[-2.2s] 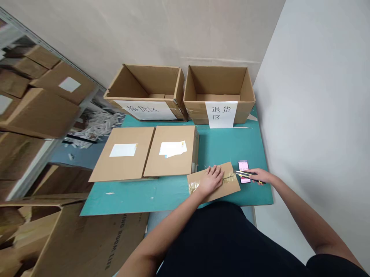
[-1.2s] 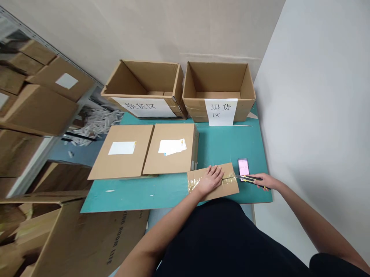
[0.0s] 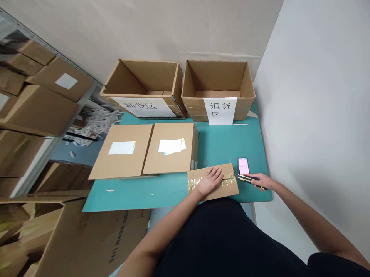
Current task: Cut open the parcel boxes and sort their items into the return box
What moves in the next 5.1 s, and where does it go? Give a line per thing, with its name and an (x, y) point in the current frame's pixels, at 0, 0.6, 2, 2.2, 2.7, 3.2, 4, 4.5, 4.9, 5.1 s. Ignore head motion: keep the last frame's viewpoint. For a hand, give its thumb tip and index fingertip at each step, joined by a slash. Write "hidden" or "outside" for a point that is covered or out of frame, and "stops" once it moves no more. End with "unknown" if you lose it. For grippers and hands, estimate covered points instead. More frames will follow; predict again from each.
black and yellow utility knife: (251, 182) (253, 182) (252, 178) (253, 178) (254, 192) (252, 186) (252, 186) (253, 184) (247, 179) (253, 167)
left hand: (218, 179)/(224, 174) (219, 179)/(226, 174) (225, 198)/(223, 179) (223, 196)/(223, 179) (222, 194)/(223, 178) (223, 196)/(223, 178) (220, 194)/(224, 179) stops
right hand: (249, 183)/(244, 175) (250, 180)/(247, 173) (250, 178)/(245, 171) (250, 179)/(246, 171) (251, 191)/(246, 184) (250, 185)/(246, 178) (249, 185)/(247, 176) (252, 182)/(250, 177) (243, 178)/(246, 172) (251, 171)/(254, 166)

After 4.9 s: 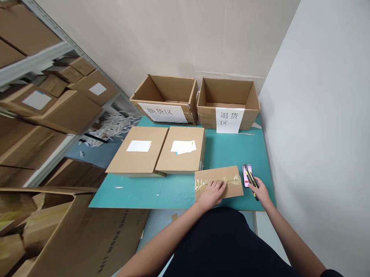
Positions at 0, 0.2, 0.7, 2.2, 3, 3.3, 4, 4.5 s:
small taped cardboard parcel box: (219, 183) (221, 183) (224, 177) (223, 177) (224, 172) (224, 168) stops
black and yellow utility knife: (251, 183) (258, 172) (264, 167) (261, 172) stops
left hand: (220, 198)/(228, 184) (222, 197)/(230, 183) (224, 191)/(232, 177) (217, 189)/(217, 174) (211, 183)/(208, 170) (210, 177)/(207, 166) (209, 178)/(208, 167) (214, 184)/(218, 174)
right hand: (248, 182)/(251, 178) (255, 176)/(259, 172) (262, 170)/(264, 168) (233, 179)/(230, 172) (235, 174)/(238, 166) (234, 170)/(237, 163) (240, 168)/(243, 159) (229, 168)/(226, 160)

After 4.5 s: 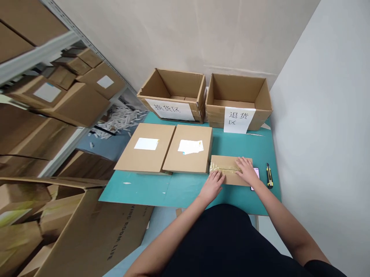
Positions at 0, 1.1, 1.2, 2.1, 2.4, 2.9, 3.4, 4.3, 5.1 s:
small taped cardboard parcel box: (231, 171) (230, 179) (230, 179) (230, 180) (231, 180) (231, 179) (232, 177) (231, 174) (231, 172)
left hand: (220, 186)/(226, 176) (216, 190)/(222, 180) (216, 190)/(222, 180) (215, 185)/(219, 175) (214, 178)/(213, 167) (215, 178)/(211, 164) (216, 180)/(212, 164) (214, 180)/(211, 166) (213, 183)/(210, 175)
right hand: (236, 170)/(234, 161) (244, 177)/(250, 166) (244, 177)/(250, 166) (244, 179)/(250, 167) (244, 179)/(251, 167) (249, 174)/(251, 167) (250, 174)/(251, 167) (250, 178)/(253, 169) (252, 179)/(251, 179)

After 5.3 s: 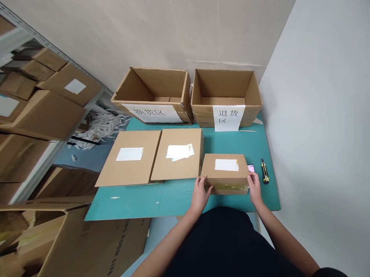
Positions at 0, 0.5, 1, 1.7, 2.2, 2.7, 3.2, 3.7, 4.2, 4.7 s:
small taped cardboard parcel box: (225, 174) (226, 180) (226, 182) (225, 175) (224, 175) (225, 175) (225, 173) (225, 176) (225, 177) (226, 174)
left hand: (209, 185)/(205, 176) (210, 183)/(206, 170) (210, 181)/(206, 169) (211, 180)/(210, 172) (218, 190)/(220, 176) (216, 181)/(211, 168) (212, 177)/(200, 165) (204, 177)/(202, 175) (208, 181)/(204, 177) (210, 184)/(204, 174)
right hand: (249, 176)/(248, 175) (245, 175)/(246, 167) (243, 175)/(245, 166) (241, 176)/(245, 165) (237, 175)/(235, 165) (244, 168)/(243, 164) (243, 177)/(246, 164) (248, 176)/(245, 169) (243, 177)/(243, 171) (242, 181)/(243, 169)

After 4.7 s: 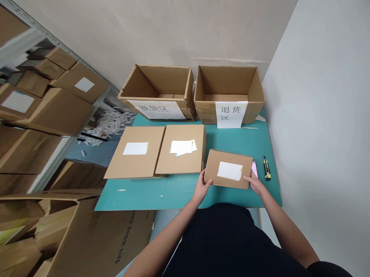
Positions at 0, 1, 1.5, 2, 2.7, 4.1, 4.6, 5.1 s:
black and yellow utility knife: (267, 168) (267, 168) (267, 168) (267, 168) (267, 169) (217, 178) (219, 179) (221, 180)
left hand: (211, 179)/(206, 169) (213, 188)/(208, 181) (212, 185)/(205, 171) (220, 190)/(221, 180) (219, 192)/(224, 183) stops
right hand: (244, 177)/(245, 166) (240, 189)/(240, 178) (240, 189)/(241, 179) (268, 171)/(268, 168) (264, 170)/(267, 168) (225, 177)/(215, 174) (230, 179)/(218, 177) (234, 179)/(221, 177)

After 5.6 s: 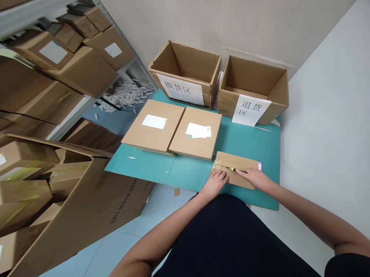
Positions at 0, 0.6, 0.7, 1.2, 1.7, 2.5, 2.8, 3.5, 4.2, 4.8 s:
black and yellow utility knife: (240, 171) (255, 176) (261, 178) (270, 183) (274, 187) (264, 183) (263, 183) (263, 188) (260, 190) (261, 197)
left hand: (222, 181)/(230, 176) (221, 181)/(229, 177) (221, 181)/(229, 177) (220, 181)/(229, 177) (221, 180)/(228, 176) (229, 184)/(233, 165) stops
right hand: (247, 176)/(236, 171) (265, 182)/(252, 177) (270, 183)/(256, 178) (279, 191)/(267, 182) (280, 192)/(271, 183) (262, 183)/(263, 175) (262, 185)/(263, 175) (262, 191)/(262, 179) (259, 195)/(260, 185) (260, 202)/(260, 190)

